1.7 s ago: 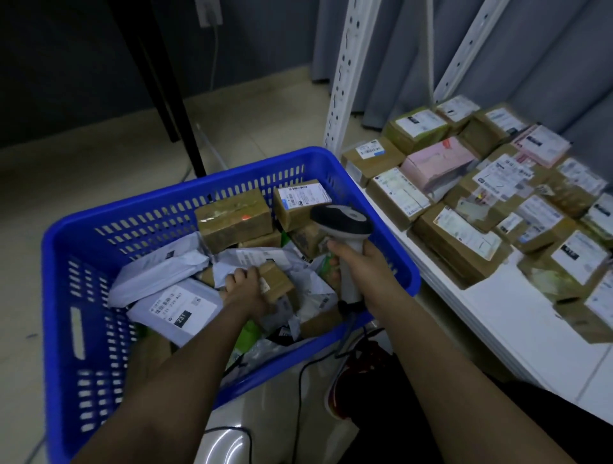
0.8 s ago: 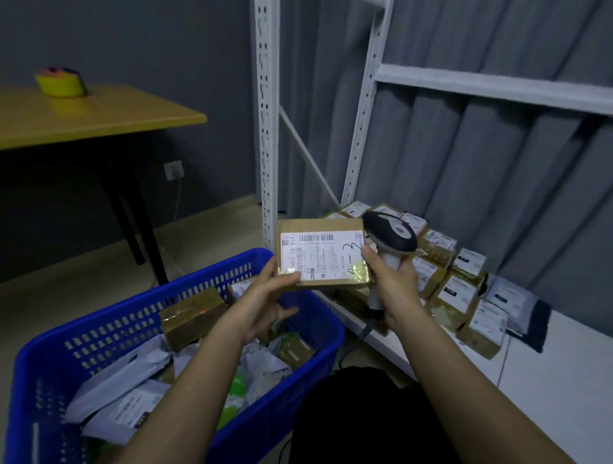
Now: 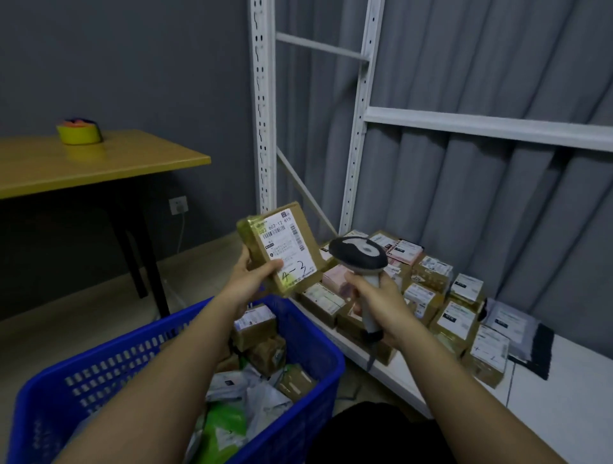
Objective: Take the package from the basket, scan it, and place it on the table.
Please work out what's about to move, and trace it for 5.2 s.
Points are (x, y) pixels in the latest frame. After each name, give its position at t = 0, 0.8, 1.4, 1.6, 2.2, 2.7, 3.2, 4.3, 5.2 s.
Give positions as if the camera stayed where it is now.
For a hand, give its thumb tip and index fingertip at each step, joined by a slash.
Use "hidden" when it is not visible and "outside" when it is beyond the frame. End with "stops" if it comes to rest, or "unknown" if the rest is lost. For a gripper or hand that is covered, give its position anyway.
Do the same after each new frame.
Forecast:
handheld barcode scanner: (362, 268) (369, 260) (508, 336) (514, 354) (509, 354) (482, 344) (363, 304) (269, 335) (282, 331)
brown box marked 4-3: (283, 249) (296, 251) (419, 300) (441, 343) (434, 357) (429, 345) (420, 350) stops
grey mailer labelled 010: (226, 386) (226, 386) (226, 386) (226, 386) (226, 386) (226, 386) (226, 386) (226, 386) (208, 378)
left hand: (281, 263)/(268, 244) (293, 263)/(281, 238) (415, 303)/(384, 293) (439, 335)/(411, 333) (448, 387)/(444, 355) (431, 359)/(435, 338) (315, 326)/(319, 314) (226, 403)/(217, 388) (196, 389)/(181, 385)
right hand: (345, 274)/(349, 275) (344, 273)/(351, 281) (485, 327)/(493, 334) (497, 346)/(501, 354) (488, 348)/(496, 355) (470, 338)/(471, 344) (354, 311)/(361, 301) (266, 339)/(266, 336) (274, 337)/(276, 333)

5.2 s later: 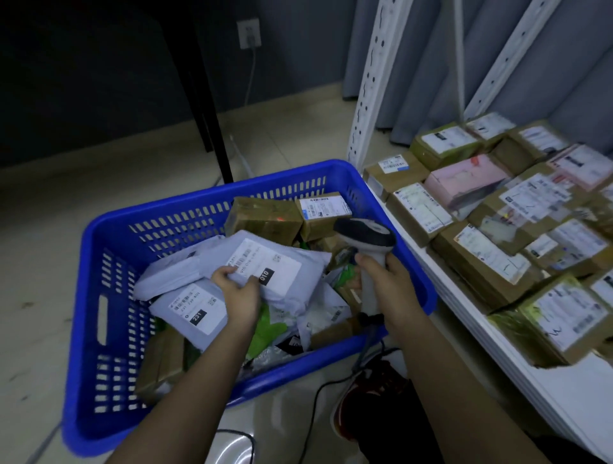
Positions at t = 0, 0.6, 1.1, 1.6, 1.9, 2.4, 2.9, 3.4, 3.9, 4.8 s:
handheld barcode scanner: (368, 249) (368, 276) (387, 265) (591, 230) outside outside outside outside outside (421, 246)
grey mailer labelled 010: (265, 269) (278, 226) (282, 219) (406, 188) (541, 209) (596, 245) (579, 254) (572, 252) (552, 258) (579, 248)
left hand: (251, 279)/(235, 270) (258, 248)/(244, 222) (263, 242)/(246, 215) (402, 211)/(385, 174) (576, 210)/(569, 179) outside (591, 262)/(591, 246) (580, 266)/(589, 231) (544, 309)/(565, 290) (337, 260)/(335, 250)
right hand: (357, 254)/(358, 248) (336, 296)/(353, 306) (352, 284)/(369, 294) (543, 231)/(552, 225) outside outside outside (606, 284)/outside outside (399, 257)/(400, 262)

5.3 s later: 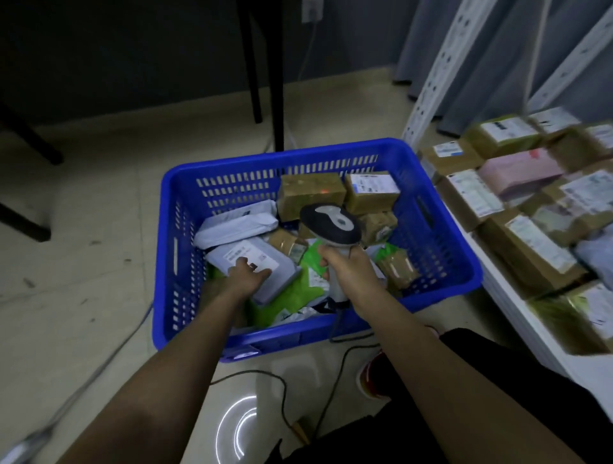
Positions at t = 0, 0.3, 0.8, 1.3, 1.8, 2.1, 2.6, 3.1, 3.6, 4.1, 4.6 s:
handheld barcode scanner: (332, 239) (323, 214) (326, 210) (365, 178) outside outside outside outside outside outside outside
grey mailer labelled 231: (237, 224) (237, 224) (233, 225) (319, 174) outside outside outside outside outside outside outside
left hand: (271, 268)/(246, 261) (266, 236)/(249, 224) (268, 219)/(265, 215) (301, 185)/(304, 180) (597, 193)/outside outside outside outside (612, 149)/(592, 79) outside/(585, 36) outside
right hand: (318, 245)/(320, 245) (310, 219)/(313, 220) (315, 215)/(317, 218) (342, 174)/(353, 172) outside outside outside outside outside outside outside

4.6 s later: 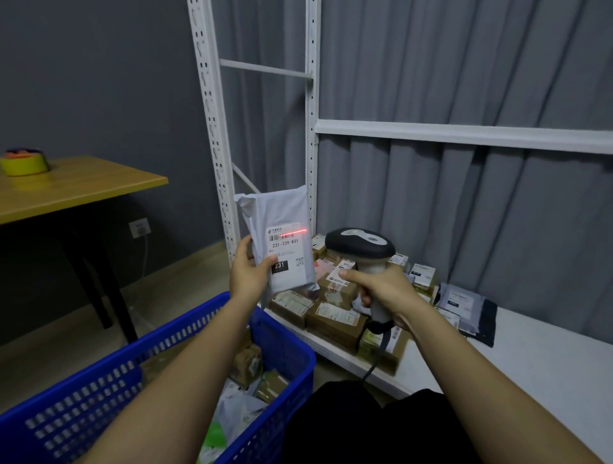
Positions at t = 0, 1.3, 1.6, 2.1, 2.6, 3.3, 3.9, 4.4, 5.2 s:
handheld barcode scanner: (364, 258) (494, 347) (449, 330) (445, 331) (428, 292) (220, 379) (189, 377) (190, 372) (222, 310)
grey mailer labelled 231: (281, 242) (511, 347) (490, 365) (485, 361) (491, 364) stops
grey mailer labelled 231: outside outside outside outside outside outside outside outside (177, 364)
left hand: (274, 255)/(256, 235) (493, 364)/(497, 361) (454, 352)/(456, 347) (449, 353)/(450, 347) (427, 317)/(432, 302) (160, 446)/(163, 445) (139, 454)/(109, 455) outside (169, 329)/(162, 323)
right hand: (340, 271)/(350, 280) (494, 355)/(485, 355) (484, 386)/(491, 373) (477, 383)/(486, 362) (417, 297)/(413, 299) (213, 391)/(221, 385) (184, 379)/(184, 381) (187, 373)/(184, 378) (199, 342)/(211, 318)

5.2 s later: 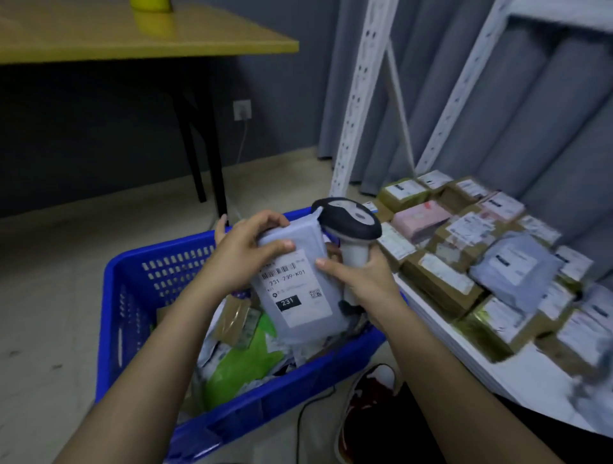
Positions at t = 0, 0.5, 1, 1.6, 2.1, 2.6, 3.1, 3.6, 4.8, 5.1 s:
handheld barcode scanner: (351, 234) (417, 225) (448, 218) (428, 246) (466, 239) (586, 255) outside (588, 260) (315, 311) (327, 274)
grey mailer labelled 231: (297, 282) (343, 275) (328, 230) (312, 221) (342, 215) (480, 219) (549, 236) (535, 240) stops
left hand: (292, 238)/(284, 228) (349, 224)/(330, 172) (315, 246)/(304, 218) (305, 231)/(293, 207) (340, 225)/(327, 201) (484, 203)/(464, 203) (543, 230)/(545, 208) (532, 230)/(524, 218) (250, 337)/(251, 335) (283, 323)/(286, 318)
right hand: (318, 263)/(335, 239) (372, 258)/(394, 232) (420, 223)/(433, 216) (387, 269)/(407, 280) (426, 257)/(434, 261) (531, 257)/(549, 250) (583, 260)/(592, 268) (566, 251)/(567, 259) (309, 312)/(313, 314) (324, 277)/(325, 279)

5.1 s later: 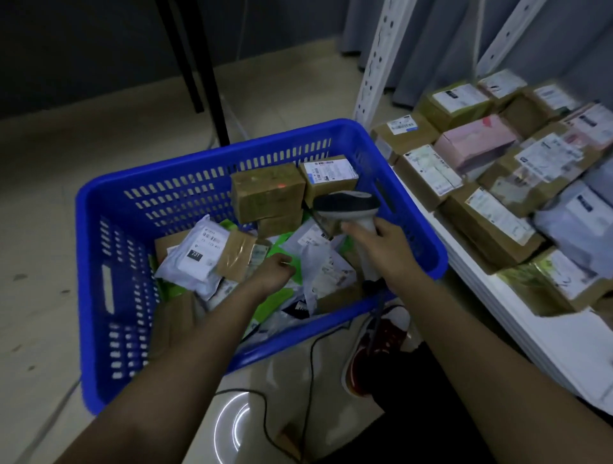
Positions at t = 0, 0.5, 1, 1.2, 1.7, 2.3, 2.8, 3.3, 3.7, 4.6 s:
handheld barcode scanner: (350, 218) (391, 203) (445, 191) (577, 173) outside outside outside outside outside outside
small pale mailer labelled 002: (327, 275) (329, 275) (353, 202) (440, 169) outside (588, 273) (557, 263) (524, 205) (534, 207) outside
left hand: (292, 268)/(295, 263) (319, 258)/(313, 248) (337, 174)/(335, 178) (414, 128)/(412, 131) outside (605, 244)/(603, 225) (565, 197)/(562, 205) (510, 165)/(506, 171) (507, 160)/(510, 166) outside
right hand: (346, 222)/(346, 224) (383, 206)/(385, 208) (420, 194)/(432, 190) (533, 172)/(540, 171) outside outside outside outside outside outside

